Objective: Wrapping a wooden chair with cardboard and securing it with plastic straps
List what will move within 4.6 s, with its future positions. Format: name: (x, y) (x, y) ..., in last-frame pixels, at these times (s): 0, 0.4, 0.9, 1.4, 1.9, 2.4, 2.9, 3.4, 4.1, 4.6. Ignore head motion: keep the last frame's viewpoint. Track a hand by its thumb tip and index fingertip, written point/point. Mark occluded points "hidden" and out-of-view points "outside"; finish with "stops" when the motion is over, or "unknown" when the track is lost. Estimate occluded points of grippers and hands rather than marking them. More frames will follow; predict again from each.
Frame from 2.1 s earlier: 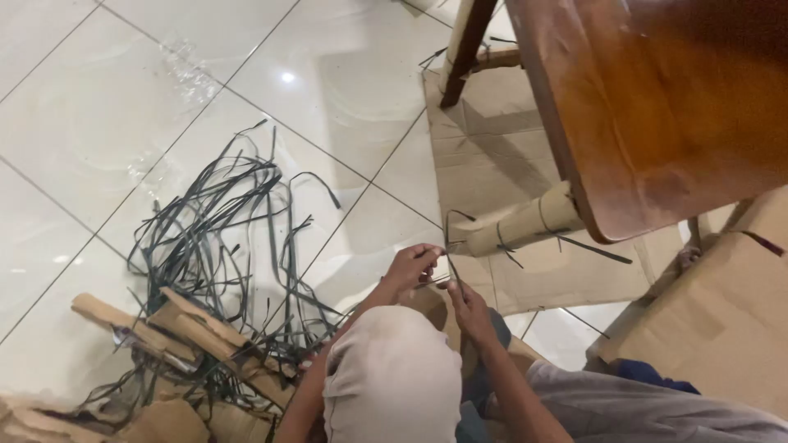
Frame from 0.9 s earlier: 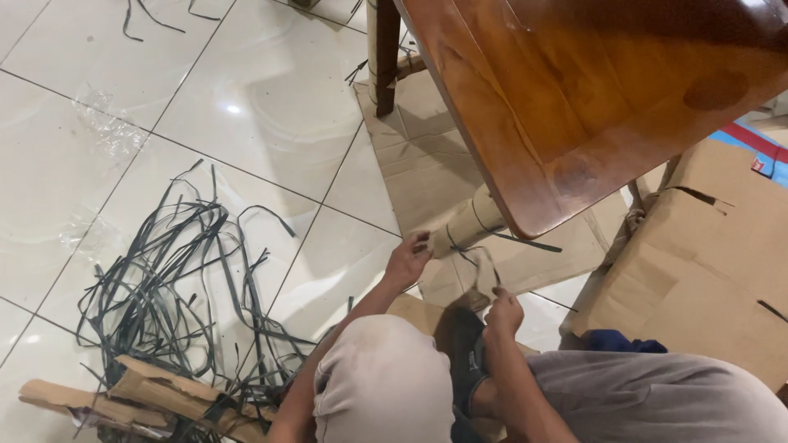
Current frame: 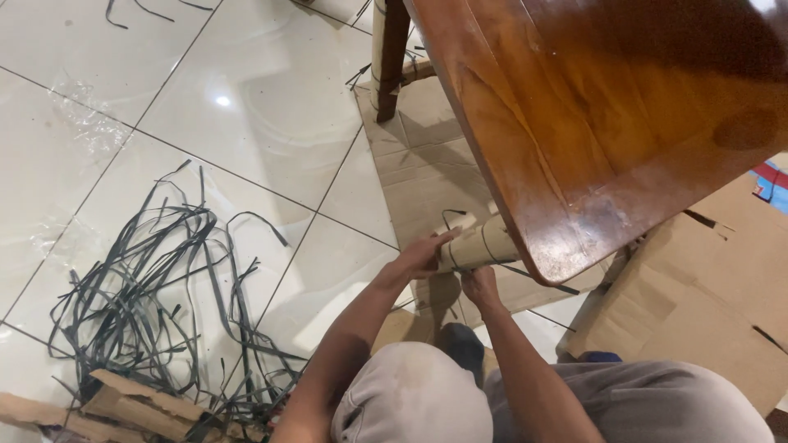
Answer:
short black plastic strap: (456, 256) (436, 261) (439, 268) (441, 276) stops
left hand: (451, 245)/(448, 239) (428, 253)/(425, 255) (438, 277)/(433, 279) (438, 284)/(438, 285) (435, 290)/(437, 286) (437, 283)/(434, 280) (443, 278)/(439, 276) (446, 268)/(439, 270) (445, 274)/(446, 273) (439, 282)/(438, 276)
right hand: (466, 271)/(463, 270) (474, 270)/(470, 264) (455, 280)/(455, 284) (450, 281)/(449, 285) (443, 276)/(447, 282) (451, 271)/(453, 275) (449, 284)/(448, 276) (449, 283)/(450, 278) (446, 280)/(448, 279) (450, 284)/(450, 280)

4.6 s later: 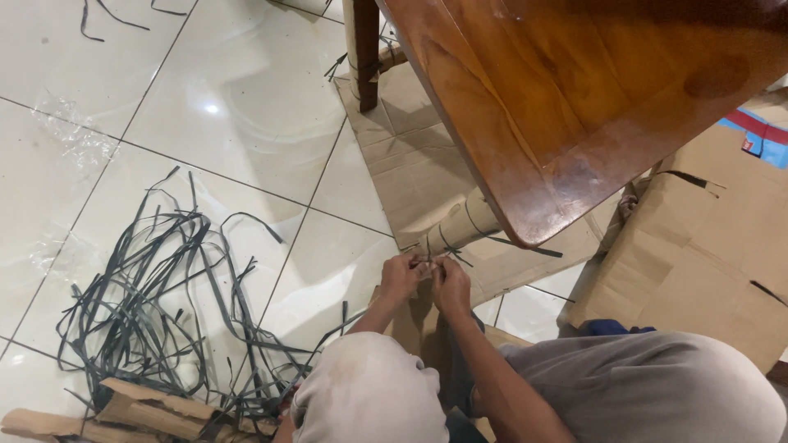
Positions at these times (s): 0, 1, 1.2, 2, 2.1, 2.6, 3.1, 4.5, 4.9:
left hand: (424, 265)/(423, 260) (426, 258)/(422, 235) (426, 250)/(418, 240) (422, 257)/(430, 249) (420, 260)/(429, 251) (427, 264)/(430, 253) (431, 251)/(434, 255) (431, 263)/(435, 260) (432, 265)/(435, 263)
right hand: (435, 266)/(434, 263) (442, 268)/(438, 265) (442, 267)/(435, 263) (446, 259)/(440, 255) (452, 259)/(446, 257) (442, 259)/(436, 251) stops

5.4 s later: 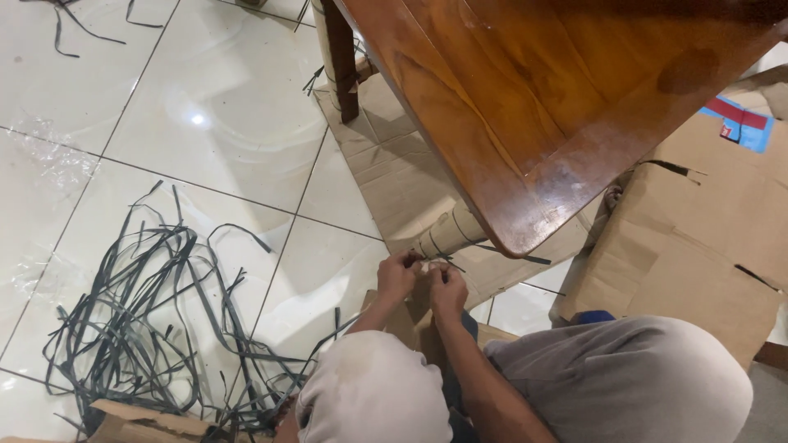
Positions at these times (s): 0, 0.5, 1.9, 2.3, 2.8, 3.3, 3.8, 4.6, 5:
left hand: (419, 264)/(420, 259) (419, 266)/(419, 261) (421, 262)/(418, 261) (422, 261)/(421, 266) (421, 263)/(420, 266) (419, 266)/(417, 270) (424, 284)/(425, 288) (423, 267)/(424, 264) (420, 265)/(421, 262)

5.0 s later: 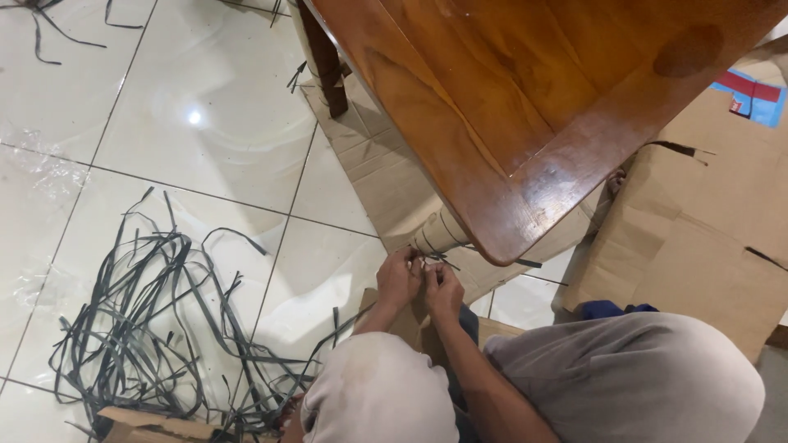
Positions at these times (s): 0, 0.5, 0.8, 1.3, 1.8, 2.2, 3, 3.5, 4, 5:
wooden chair: (532, 86) (532, 86) (532, 86) (532, 86) (532, 86) (532, 86) outside outside outside outside
short black plastic strap: (420, 258) (422, 257) (423, 254) (421, 251) (423, 244) (464, 233) stops
left hand: (417, 260)/(418, 257) (417, 252)/(417, 252) (418, 249)/(416, 250) (418, 251)/(416, 253) (415, 246)/(414, 243) (380, 136)/(382, 134) outside/(344, 19) outside (355, 59)/(358, 81) (428, 157)/(439, 187)
right hand: (428, 267)/(428, 271) (437, 269)/(434, 272) (434, 272)/(432, 276) (431, 270)/(428, 267) (448, 270)/(446, 257) (608, 190)/(599, 165) (566, 122)/(645, 90) (610, 93)/(635, 44) (622, 82)/(648, 20) (634, 108)/(622, 97)

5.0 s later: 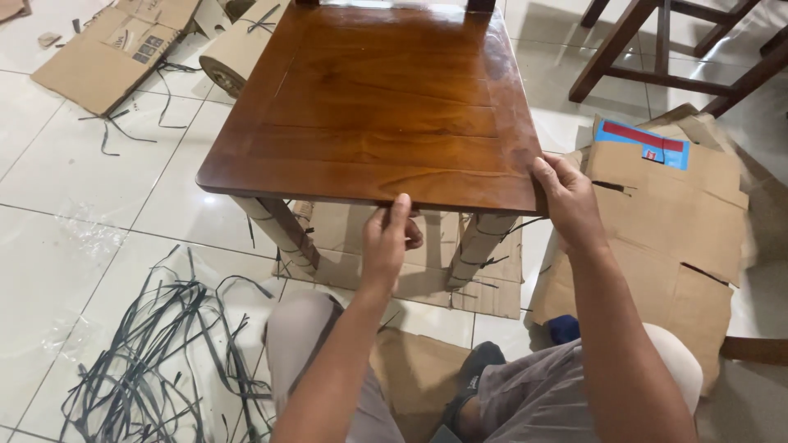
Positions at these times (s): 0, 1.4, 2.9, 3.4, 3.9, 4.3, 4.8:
brown cardboard sheet with blue and red label: (646, 240) (646, 240) (705, 253) (666, 255) (621, 201) (565, 202) (557, 189)
dark blue cloth: (563, 329) (618, 387) (599, 371) stops
left hand: (403, 197)/(414, 220) (567, 317)/(559, 318) (581, 309)/(568, 308) (573, 294)/(559, 295) (552, 277)/(538, 264) (527, 270)/(510, 271) (522, 287)/(489, 274)
right hand: (540, 161)/(535, 156) (555, 351)/(575, 338) (627, 307)/(621, 314) (587, 316)/(584, 329) (595, 299)/(615, 300) (608, 301)/(615, 304) (662, 307)/(653, 305)

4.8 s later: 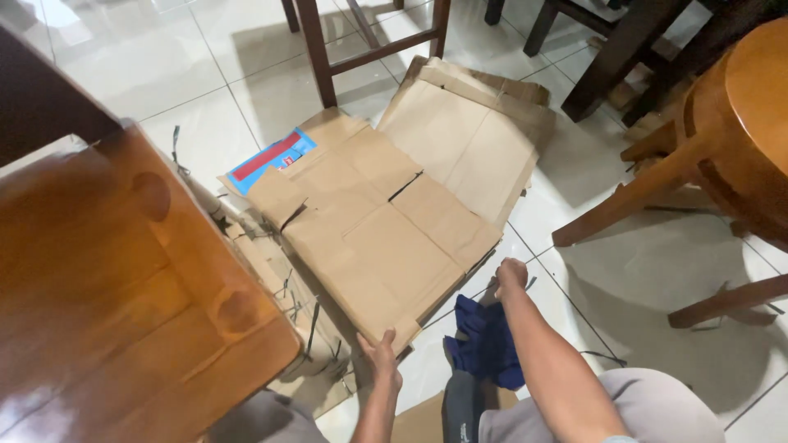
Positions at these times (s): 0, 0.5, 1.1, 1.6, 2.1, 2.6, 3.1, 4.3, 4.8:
brown cardboard sheet with blue and red label: (363, 221) (378, 220) (380, 217) (369, 223) (493, 288) (520, 342) stops
pale creased cardboard sheet: (465, 145) (489, 150) (527, 90) (599, 74) (464, 128) (413, 188) (414, 225) (303, 222) (177, 344)
left hand: (390, 333)/(360, 333) (375, 324)/(372, 334) (376, 327)/(371, 332) (379, 323)/(368, 329) (443, 331)/(435, 323) (387, 302)/(387, 286) (348, 290)/(347, 276) (231, 417)/(171, 386) outside
right hand: (509, 260)/(502, 263) (520, 220)/(507, 233) (569, 150)/(569, 152) (614, 167)/(610, 160) (528, 247)/(522, 232) (488, 315)/(480, 298) (507, 315)/(498, 305) (432, 324)/(420, 305) outside

